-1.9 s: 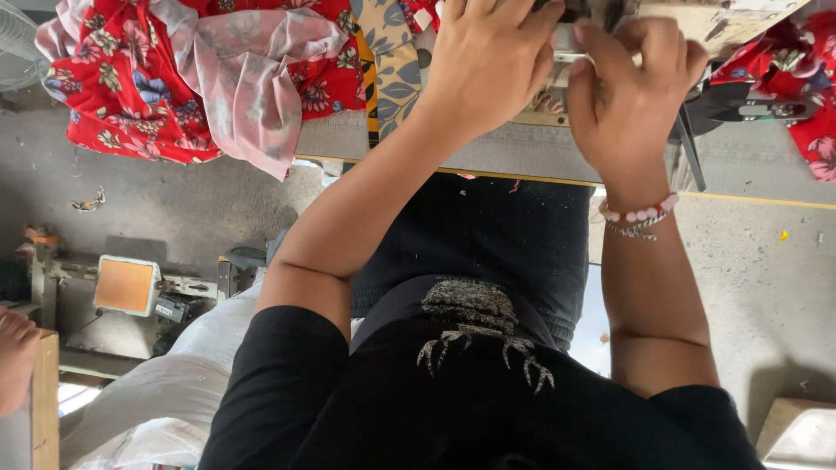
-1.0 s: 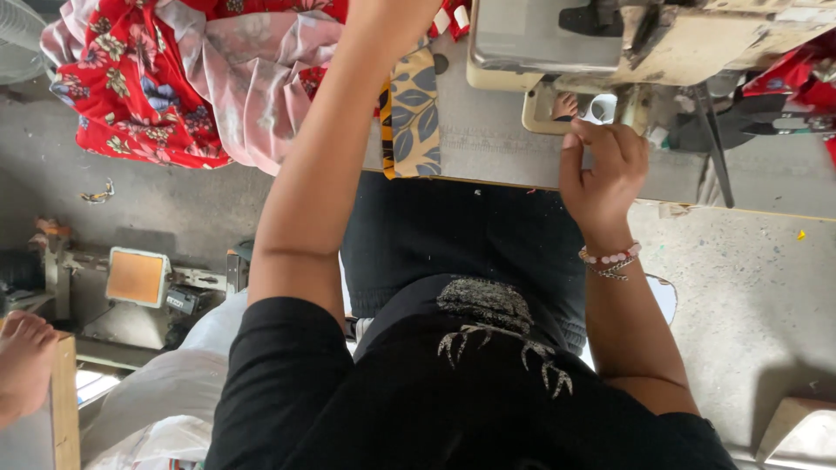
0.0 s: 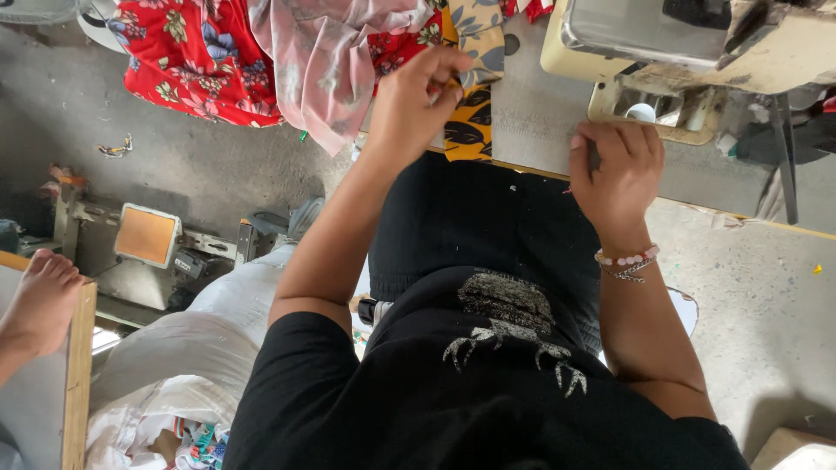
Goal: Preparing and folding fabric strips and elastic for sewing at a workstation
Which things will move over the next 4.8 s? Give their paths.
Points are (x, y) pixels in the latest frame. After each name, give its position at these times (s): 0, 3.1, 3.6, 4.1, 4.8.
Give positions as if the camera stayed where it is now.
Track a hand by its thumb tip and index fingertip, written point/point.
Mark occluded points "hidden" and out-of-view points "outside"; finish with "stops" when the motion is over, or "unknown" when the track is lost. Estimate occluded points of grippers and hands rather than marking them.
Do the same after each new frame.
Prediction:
right hand: (584, 134)/(579, 131) (455, 193)/(468, 183) (469, 142)/(456, 152) (449, 163)/(442, 168) (572, 270)/(561, 267)

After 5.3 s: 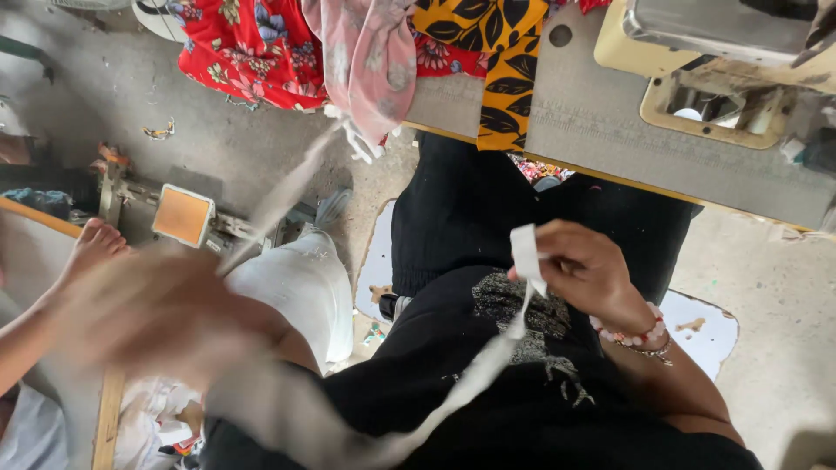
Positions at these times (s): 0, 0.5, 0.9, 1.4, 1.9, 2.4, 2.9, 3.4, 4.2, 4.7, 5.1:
orange leaf-print fabric strip: (509, 81) (485, 30) (503, 20) stops
red floral fabric: (298, 55) (280, 17) outside stops
long white elastic band: (470, 379) (475, 204) (477, 195) (565, 204) (463, 149) (426, 134) (364, 102) (351, 92) (426, 28) (463, 39) (493, 47)
small black thread snips: hidden hidden hidden hidden hidden hidden hidden hidden hidden outside (748, 129)
left hand: (121, 286)/(127, 262) (338, 24)/outside (390, 40)/(397, 46) (506, 213)/(507, 208) (392, 153)/(387, 146) (356, 144)/(357, 130) (295, 90)/(294, 89) (299, 79)/(291, 74) (375, 59)/(365, 57) (457, 60)/(449, 63) (491, 70)/(478, 61)
right hand: (531, 266)/(531, 257) (512, 277)/(510, 269) (526, 243)/(518, 242) (619, 197)/(681, 164) (539, 149)/(559, 142) (516, 137)/(514, 139) (435, 159)/(446, 108) (435, 153)/(440, 107) (537, 58)/(575, 7) outside unknown

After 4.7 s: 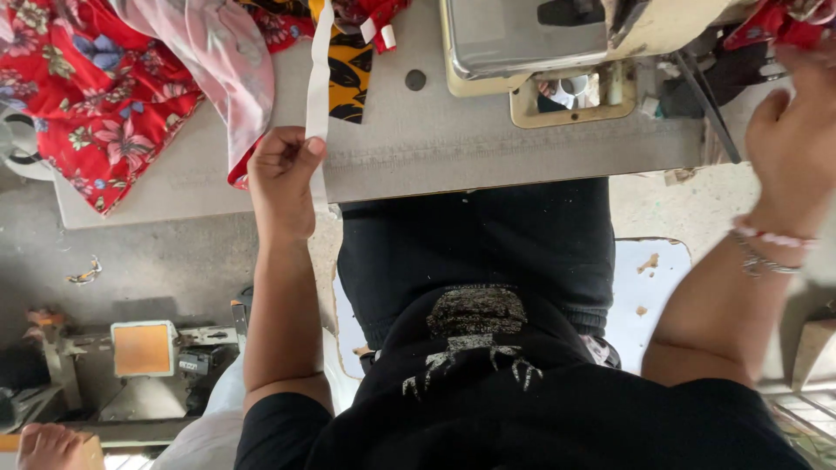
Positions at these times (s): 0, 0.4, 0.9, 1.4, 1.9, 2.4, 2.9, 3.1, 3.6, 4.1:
long white elastic band: (316, 117) (347, 115) (365, 152) (338, 196) (375, 210) (308, 208) (259, 195) (258, 192) (252, 196) (333, 162)
short white elastic piece: hidden hidden hidden (363, 67) (370, 97) stops
small black thread snips: (771, 65) (599, 107) (402, 155) (384, 147) (427, 164) (390, 190) (356, 233) (355, 232) (359, 201) (365, 158)
left hand: (319, 139)/(313, 142) (354, 136)/(339, 132) (383, 162)/(381, 126) (361, 167)/(348, 86) (370, 238)/(379, 220) (231, 233)/(230, 232) (182, 209)/(171, 202) (181, 205)/(177, 196) (174, 200)/(168, 196) (344, 137)/(342, 136)

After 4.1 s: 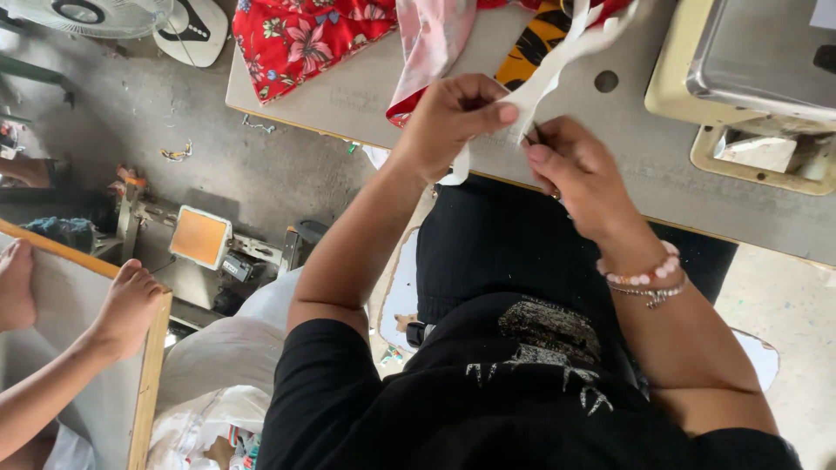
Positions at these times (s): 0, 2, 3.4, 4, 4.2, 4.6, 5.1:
orange leaf-print fabric strip: hidden outside outside (621, 243) (652, 252) (709, 244) (665, 249)
long white elastic band: (490, 131) (480, 228) stops
short white elastic piece: (601, 37) (552, 87) (727, 250) (726, 222) (773, 253) (809, 263) (741, 253)
small black thread snips: (533, 137) outside stops
left hand: (518, 111)/(513, 109) (541, 48)/(534, 56) outside (586, 243)/(587, 240) (670, 252)/(671, 186) (712, 236)/(703, 221) (678, 238)/(659, 237)
right hand: (531, 148)/(535, 152) outside (704, 202)/(694, 196) (711, 187)/(684, 176) (701, 209)/(716, 171) (740, 204)/(782, 157) (694, 225)/(706, 230)

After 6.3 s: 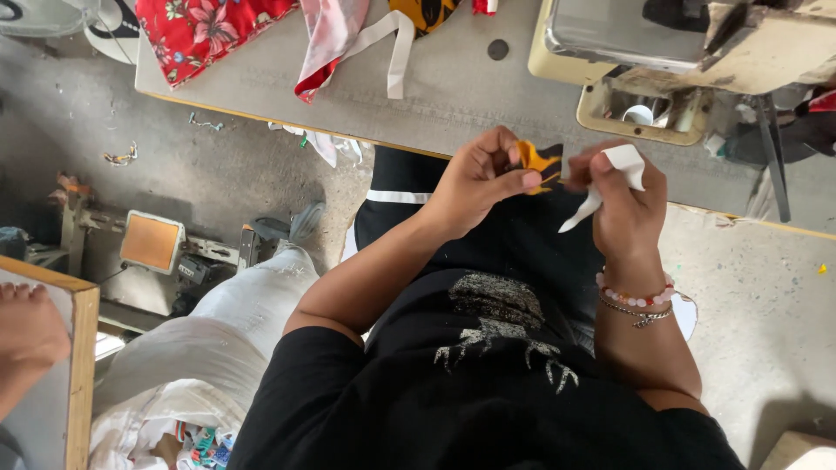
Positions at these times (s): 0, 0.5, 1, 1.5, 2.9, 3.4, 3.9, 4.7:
orange leaf-print fabric strip: (539, 166) (533, 198) (546, 152) (538, 163) (549, 165) (536, 211) (538, 147) (594, 118)
short white elastic piece: (614, 172) (629, 181) (569, 189) (560, 205) (577, 170) (541, 218) (527, 148) hidden
left hand: (539, 179)/(525, 162) (545, 182)/(545, 170) (554, 183)/(567, 163) (555, 195)/(556, 184) (557, 182)/(538, 147) (566, 195)/(560, 181) (553, 156)/(550, 152) unknown
right hand: (592, 152)/(581, 147) (597, 160)/(584, 151) (546, 204)/(539, 203) (555, 193)/(566, 164) (576, 167)/(576, 167) (572, 175)/(564, 160) (532, 186)/(551, 181) (623, 79)/(652, 88)

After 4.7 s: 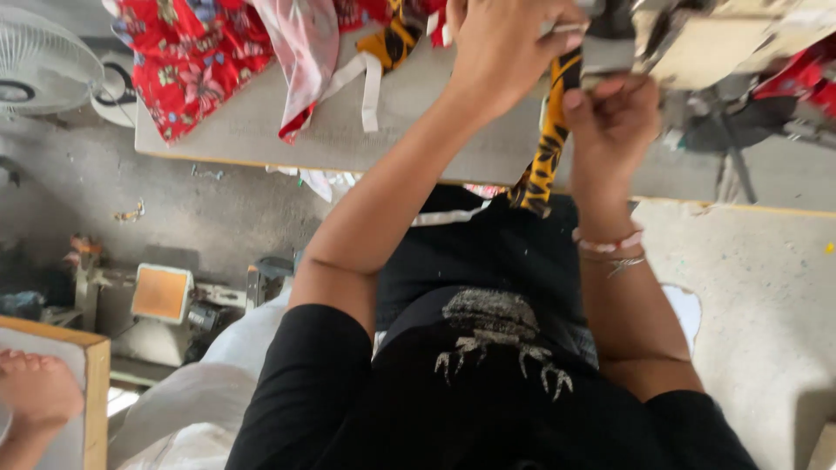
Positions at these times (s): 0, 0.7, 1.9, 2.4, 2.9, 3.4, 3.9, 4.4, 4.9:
orange leaf-print fabric strip: (554, 131) (552, 151) (591, 93) (559, 156) (549, 170) (553, 180) (565, 173) (567, 176) (563, 180)
short white elastic piece: hidden hidden (568, 168) (594, 122) (575, 165) (563, 184) (563, 204) (545, 262) (542, 265)
right hand: (574, 93)/(601, 98) (565, 136)/(590, 138) (592, 137)/(615, 114) (574, 163)/(575, 160) (549, 247)/(534, 272) (534, 270)/(517, 293) (535, 277)/(519, 298) (531, 280)/(515, 298) (534, 278)/(532, 279)

